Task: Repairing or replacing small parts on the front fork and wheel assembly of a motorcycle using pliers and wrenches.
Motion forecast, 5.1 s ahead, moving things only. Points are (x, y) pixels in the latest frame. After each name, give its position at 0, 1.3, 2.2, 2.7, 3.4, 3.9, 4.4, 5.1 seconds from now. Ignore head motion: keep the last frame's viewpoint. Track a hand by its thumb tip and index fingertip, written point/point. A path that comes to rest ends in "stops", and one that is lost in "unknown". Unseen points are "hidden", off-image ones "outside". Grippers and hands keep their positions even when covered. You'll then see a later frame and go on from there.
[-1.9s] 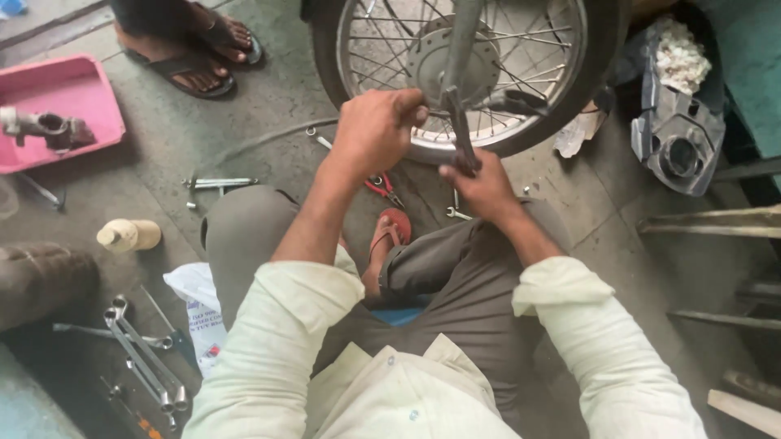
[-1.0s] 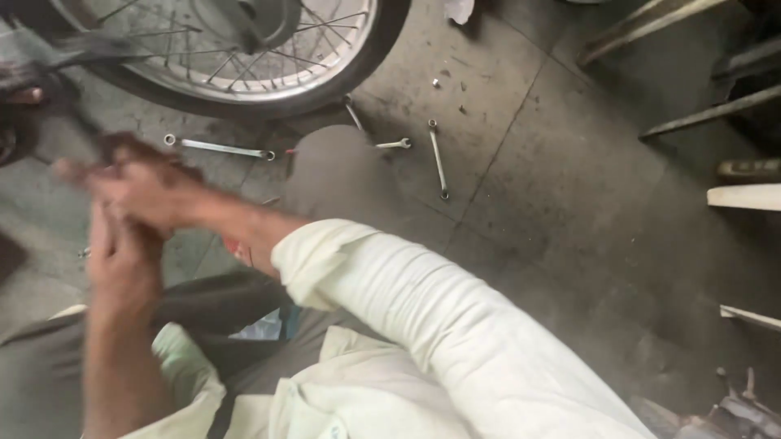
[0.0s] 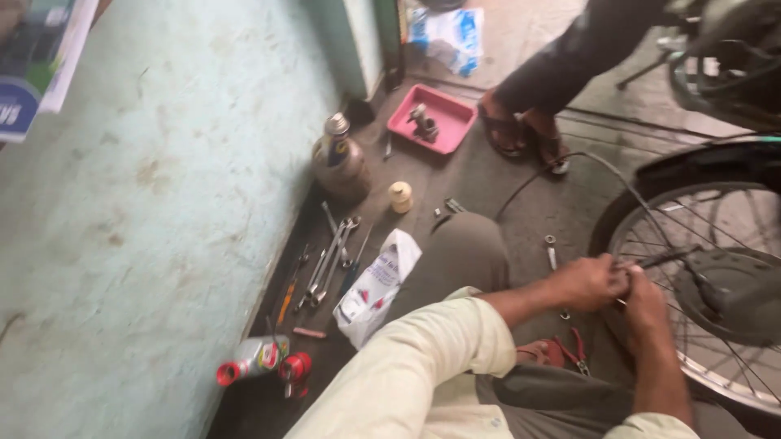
large worn metal pliers: (647, 262) (676, 248) (618, 317) (515, 306) (504, 304) (505, 305) (505, 307) (499, 306)
long black control cable: (571, 154) (618, 163) (601, 187) (452, 179) (536, 276) (537, 278) (538, 277) (539, 272)
black cable end fitting: (711, 294) (740, 283) (653, 357) (585, 343) (520, 329) stops
large open-end wrench: hidden hidden hidden hidden (553, 333) (540, 351) (538, 342) (514, 339)
left hand: (625, 279)/(608, 270) (639, 274)/(626, 261) (581, 326)/(576, 313) (506, 303)/(491, 304) (488, 305)/(478, 300) stops
right hand: (638, 266)/(618, 268) (661, 308)/(662, 302) (488, 162)/(527, 129) (605, 228)/(606, 228) (560, 337)/(565, 327) (545, 341)/(546, 339) (549, 347)/(553, 348) (540, 350)/(544, 345)

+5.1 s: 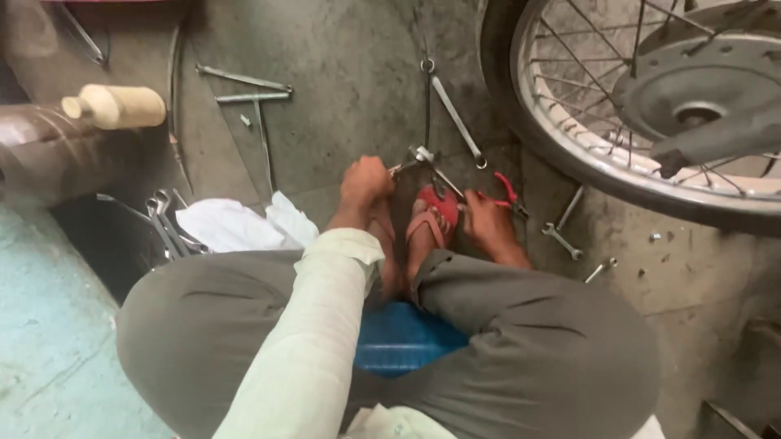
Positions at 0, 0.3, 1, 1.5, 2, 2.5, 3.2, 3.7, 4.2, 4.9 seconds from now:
large worn metal pliers: (402, 167) (406, 158) (426, 139) (593, 196) (596, 250) (615, 251) (623, 277) (607, 270) (614, 274) (596, 270)
long black control cable: (428, 91) (423, 84) outside outside (271, 175) (310, 234) (217, 202) (206, 197) (203, 188) (312, 251)
black cable end fitting: (438, 187) (435, 182) (467, 165) (767, 193) outside outside outside outside outside outside
large open-end wrench: (441, 174) (452, 163) hidden hidden (500, 302) stops
left hand: (388, 176)/(379, 168) (392, 165)/(375, 163) (407, 166)/(395, 154) (575, 274)/(546, 225) (629, 304)/(673, 283) (587, 318)/(680, 320) (550, 273)/(632, 259) (544, 275)/(622, 265) (545, 272)/(614, 258) (584, 232)/(591, 221)
right hand: (466, 196)/(468, 187) (468, 195)/(472, 190) (537, 202)/(535, 194) (512, 381)/(589, 272) (541, 309)/(591, 294) (541, 307)/(581, 258) (573, 329)/(595, 294) (562, 333)/(571, 320) (569, 336)/(626, 303) (525, 331)/(557, 281)

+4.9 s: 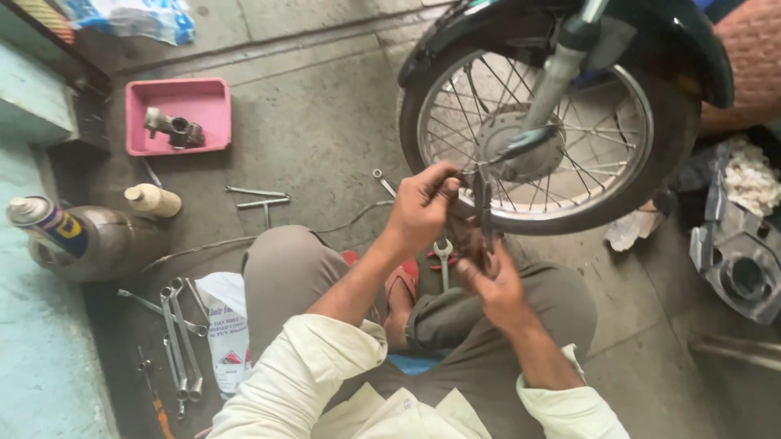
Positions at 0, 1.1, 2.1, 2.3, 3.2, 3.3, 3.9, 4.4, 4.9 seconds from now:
large worn metal pliers: (483, 213) (485, 192) (485, 186) (492, 192) (493, 246) (492, 244) (516, 242) (527, 252) (520, 249)
long black control cable: (336, 228) (193, 276) (196, 277) (194, 283) (199, 274) (200, 271) (383, 234) (335, 182) (361, 198)
black cable end fitting: (528, 141) (515, 108) (468, 158) (503, 134) (497, 172) (510, 167) (585, 169) (581, 200) (548, 201)
left hand: (457, 182)/(461, 180) (444, 162)/(448, 167) (442, 173)/(445, 188) (446, 165)/(444, 180) (468, 195)/(474, 207) (468, 196)/(475, 211) (485, 202)/(488, 203) (470, 211)/(486, 195) (478, 209)/(484, 197)
right hand: (464, 263)/(471, 230) (480, 242)/(481, 210) (504, 223)/(509, 201) (497, 249)/(495, 217) (507, 312)/(471, 277) (487, 315)/(468, 273) (493, 285)/(504, 253) (524, 305)/(529, 248) (515, 306)/(515, 256)

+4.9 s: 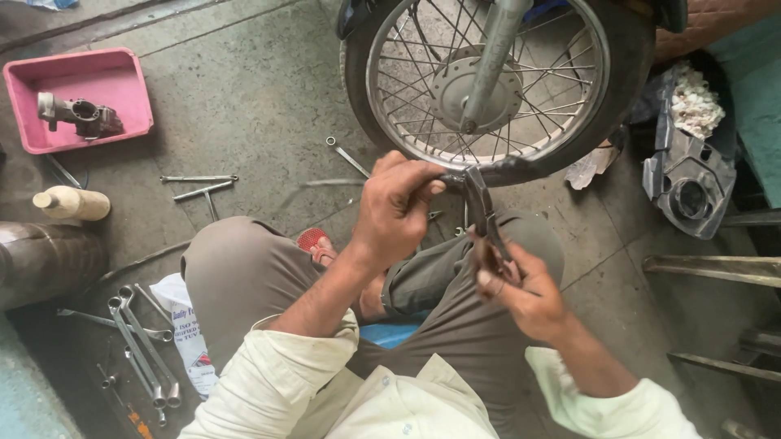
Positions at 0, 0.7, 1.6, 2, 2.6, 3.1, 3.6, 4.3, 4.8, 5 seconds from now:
large worn metal pliers: (484, 219) (477, 203) (469, 190) (464, 221) (480, 210) (478, 203) (464, 186) (458, 191) (444, 197) (448, 199)
long black control cable: (311, 184) (144, 279) (134, 287) (146, 270) (147, 279) (337, 230) (305, 219) (324, 213) (142, 292) (143, 290)
black cable end fitting: (510, 169) (528, 153) (520, 142) (471, 155) (512, 158) (502, 134) (501, 117) (475, 122) (475, 140) (482, 128)
left hand: (439, 184)/(444, 171) (430, 156)/(438, 167) (437, 167)/(434, 183) (434, 167)/(438, 190) (443, 190)/(442, 210) (448, 182)/(446, 194) (439, 187)/(425, 191) (433, 174)/(438, 159) (431, 175)/(430, 191) (435, 179)/(437, 190)
right hand: (484, 278)/(481, 226) (474, 260)/(474, 208) (451, 239)/(472, 189) (475, 291)/(445, 235) (476, 267)/(473, 212) (470, 259)/(474, 208) (461, 215)/(467, 211) (443, 235)/(438, 197) (449, 235)/(437, 202) (447, 242)/(438, 202)

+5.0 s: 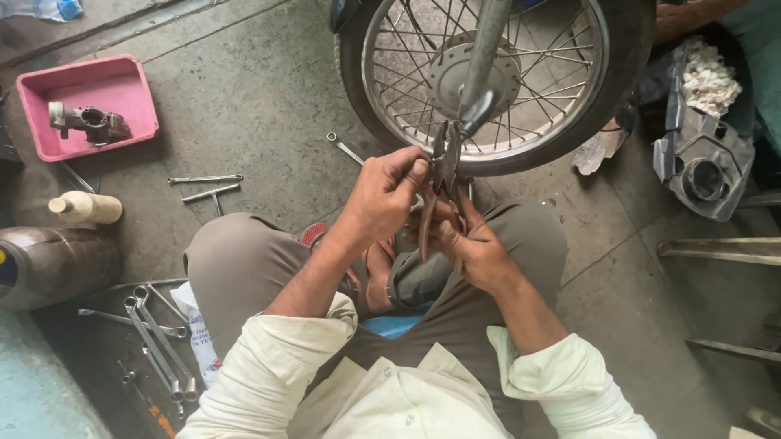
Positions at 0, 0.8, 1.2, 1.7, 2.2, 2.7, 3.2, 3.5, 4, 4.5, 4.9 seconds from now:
large worn metal pliers: (444, 183) (440, 190) (447, 165) (484, 170) (570, 169) (506, 293) (475, 353) hidden hidden hidden hidden
long black control cable: (146, 283) (145, 286) (154, 289) (144, 240) (180, 188) (152, 231) (133, 261) stops
black cable end fitting: (480, 110) (459, 124) (493, 102) (532, 103) (604, 198) (651, 261) (651, 261) (651, 261) (653, 240) (656, 206) (670, 195)
left hand: (427, 161)/(430, 173) (425, 168)/(423, 187) (418, 170)/(408, 168) (441, 161)/(428, 155) (415, 134)/(429, 129) (386, 140)/(386, 135) (391, 100)/(379, 80) (404, 87)/(394, 80) (448, 74)/(430, 83) (433, 63)/(400, 40) (545, 196)/(547, 138)
right hand: (445, 226)/(435, 186) (437, 224)/(424, 199) (445, 184)/(455, 186) (481, 199)/(492, 193) (555, 203)/(566, 195) (505, 294)/(502, 306) (470, 370)/(479, 370) (544, 317)/(552, 313) (592, 293)/(623, 286) (613, 221)/(634, 209) (596, 208)/(625, 167)

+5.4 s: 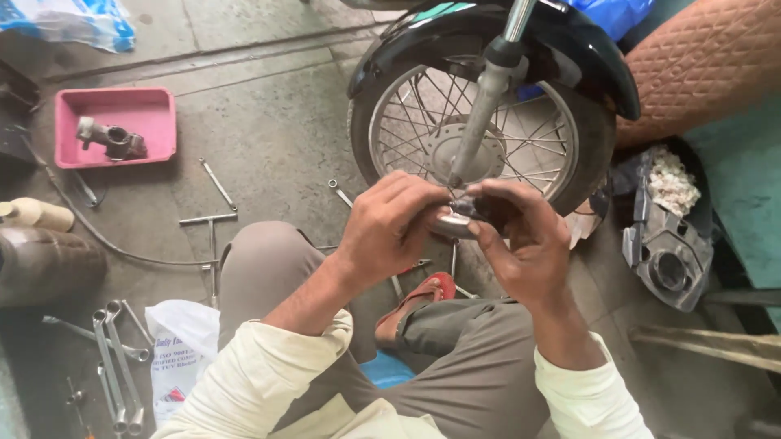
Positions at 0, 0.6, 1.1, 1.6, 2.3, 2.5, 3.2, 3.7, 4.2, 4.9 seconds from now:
black cable end fitting: (464, 205) (448, 205) (447, 200) hidden hidden hidden (415, 180) (438, 180) (432, 181) (415, 178)
left hand: (443, 214)/(445, 198) (432, 213)/(429, 205) (433, 209)/(432, 201) (380, 148)/(379, 148) (354, 150)/(359, 129) (345, 142)/(348, 124) (383, 179)/(393, 167) (411, 184)/(436, 183) (410, 181)/(428, 182) (400, 170)/(421, 174)
right hand: (474, 222)/(490, 182) (452, 223)/(459, 207) (457, 218)/(450, 216) (377, 275)/(382, 268) (358, 262)/(358, 255) (357, 250)/(355, 241) (421, 208)/(436, 189) (439, 221)/(454, 200) (435, 207)/(445, 194) (421, 209)/(433, 210)

